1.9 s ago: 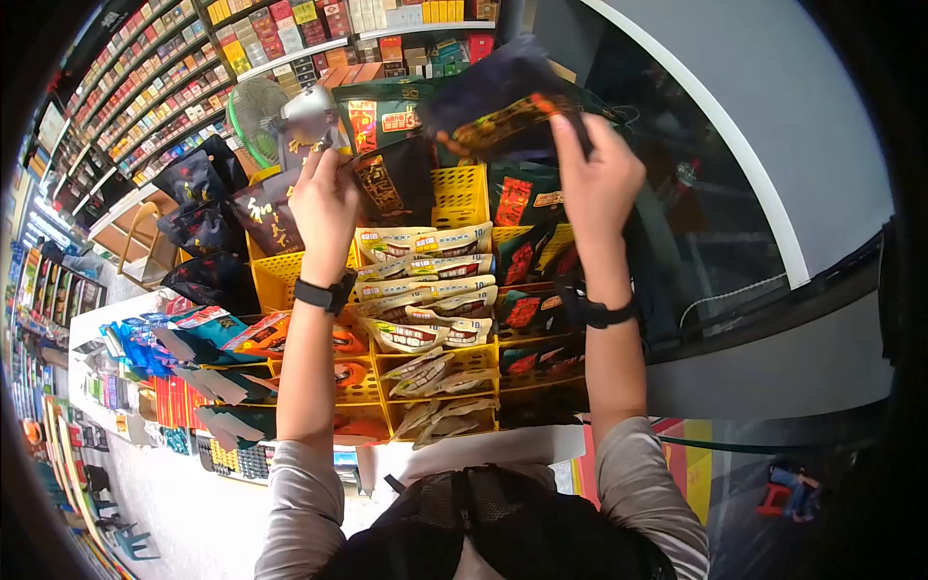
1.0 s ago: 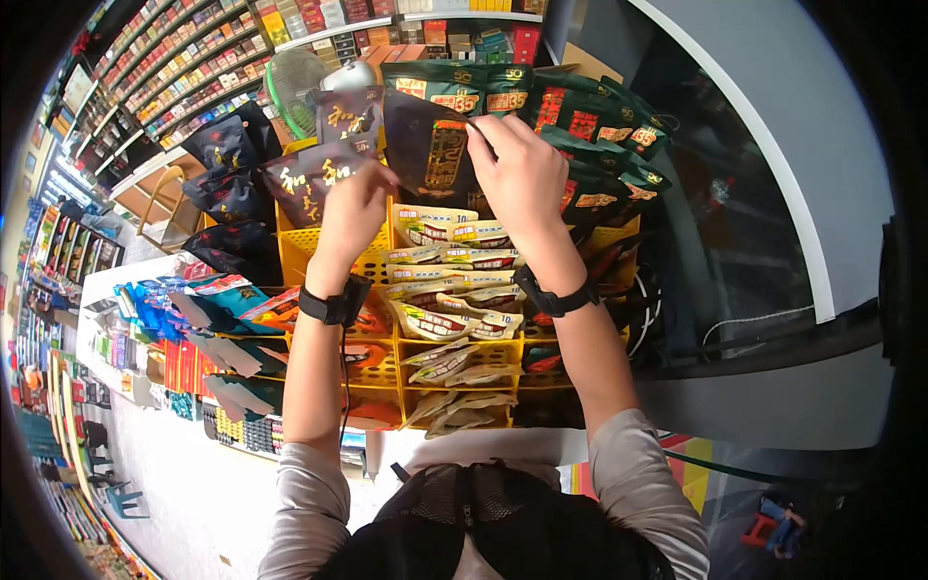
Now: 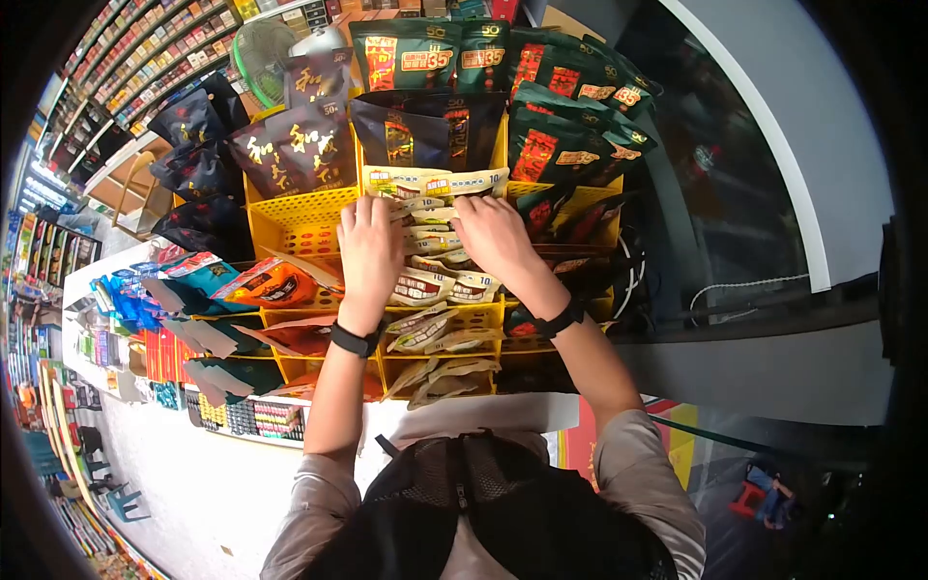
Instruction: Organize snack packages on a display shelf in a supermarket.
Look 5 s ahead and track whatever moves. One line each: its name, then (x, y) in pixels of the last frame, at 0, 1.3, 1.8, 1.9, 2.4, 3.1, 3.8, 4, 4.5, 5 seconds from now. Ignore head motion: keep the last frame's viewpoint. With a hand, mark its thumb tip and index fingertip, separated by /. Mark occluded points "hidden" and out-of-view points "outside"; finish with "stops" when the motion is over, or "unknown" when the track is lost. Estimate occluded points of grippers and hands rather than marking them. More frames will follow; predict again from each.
cream snack pouch with green print: hidden (422, 221) (518, 146) (538, 148) (494, 166) (436, 191) (454, 198) stops
cream snack pouch with green print: hidden hidden hidden hidden hidden (461, 266) (445, 259) (455, 262) (476, 260) (452, 291)
left hand: (396, 225)/(389, 199) (375, 243)/(375, 224) (375, 213)/(382, 192) (440, 195)/(443, 170) (450, 258)/(449, 242) (385, 285)/(378, 259) (416, 322)/(415, 303) (405, 324)/(404, 309) (407, 283)/(407, 276) (391, 305)/(391, 296)
right hand: (460, 219)/(465, 210) (418, 232)/(419, 220) (552, 159)/(553, 151) (570, 154)/(572, 142) (534, 162)/(532, 151) (459, 185)/(450, 178) (471, 261)/(469, 256) (478, 242)/(480, 240) (541, 259)/(541, 246) (468, 297)/(468, 276)

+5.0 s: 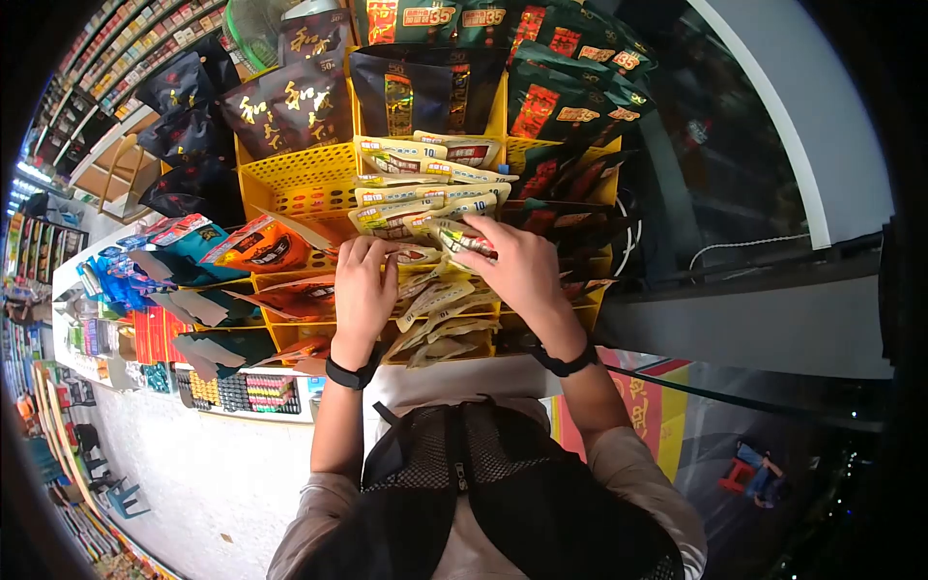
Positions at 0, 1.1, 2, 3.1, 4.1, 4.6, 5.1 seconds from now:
cream snack pouch with green print: (410, 254) (403, 251) (507, 183) (486, 202) (473, 208) (459, 224) (478, 224)
left hand: (391, 258)/(391, 249) (391, 268)/(392, 275) (426, 224)/(425, 210) (379, 265)/(379, 244) (422, 250)/(414, 216) (420, 261)/(416, 228) (416, 271)/(414, 226)
right hand: (472, 246)/(472, 224) (417, 250)/(416, 235) (554, 207)/(566, 207) (533, 208)/(546, 205) (514, 206)/(513, 197) (492, 226)/(488, 218) (463, 267)/(472, 245)

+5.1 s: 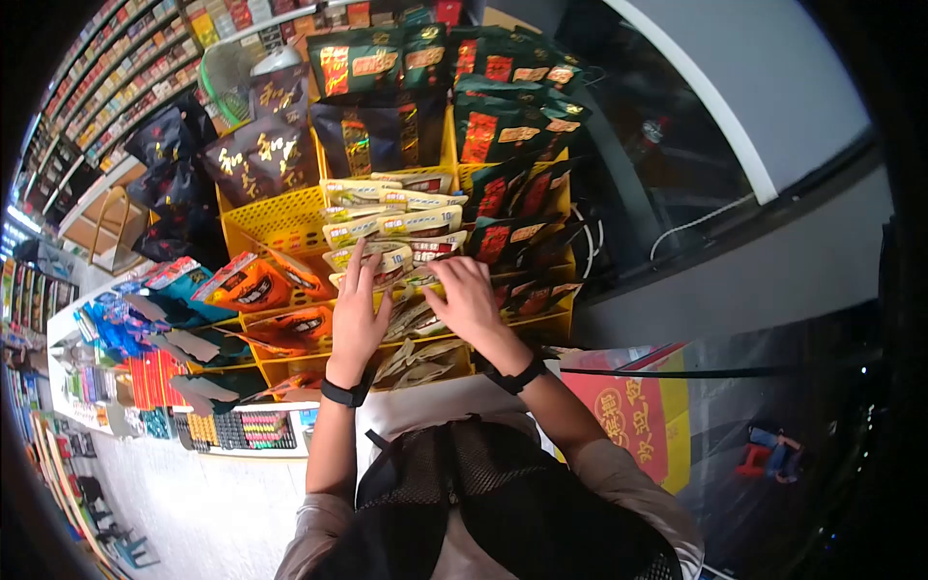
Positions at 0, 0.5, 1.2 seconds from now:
left hand: (384, 295)/(378, 254) (392, 297)/(380, 254) (407, 319)/(389, 282)
right hand: (428, 288)/(434, 266) (443, 269)/(432, 261) (447, 269)/(442, 260)

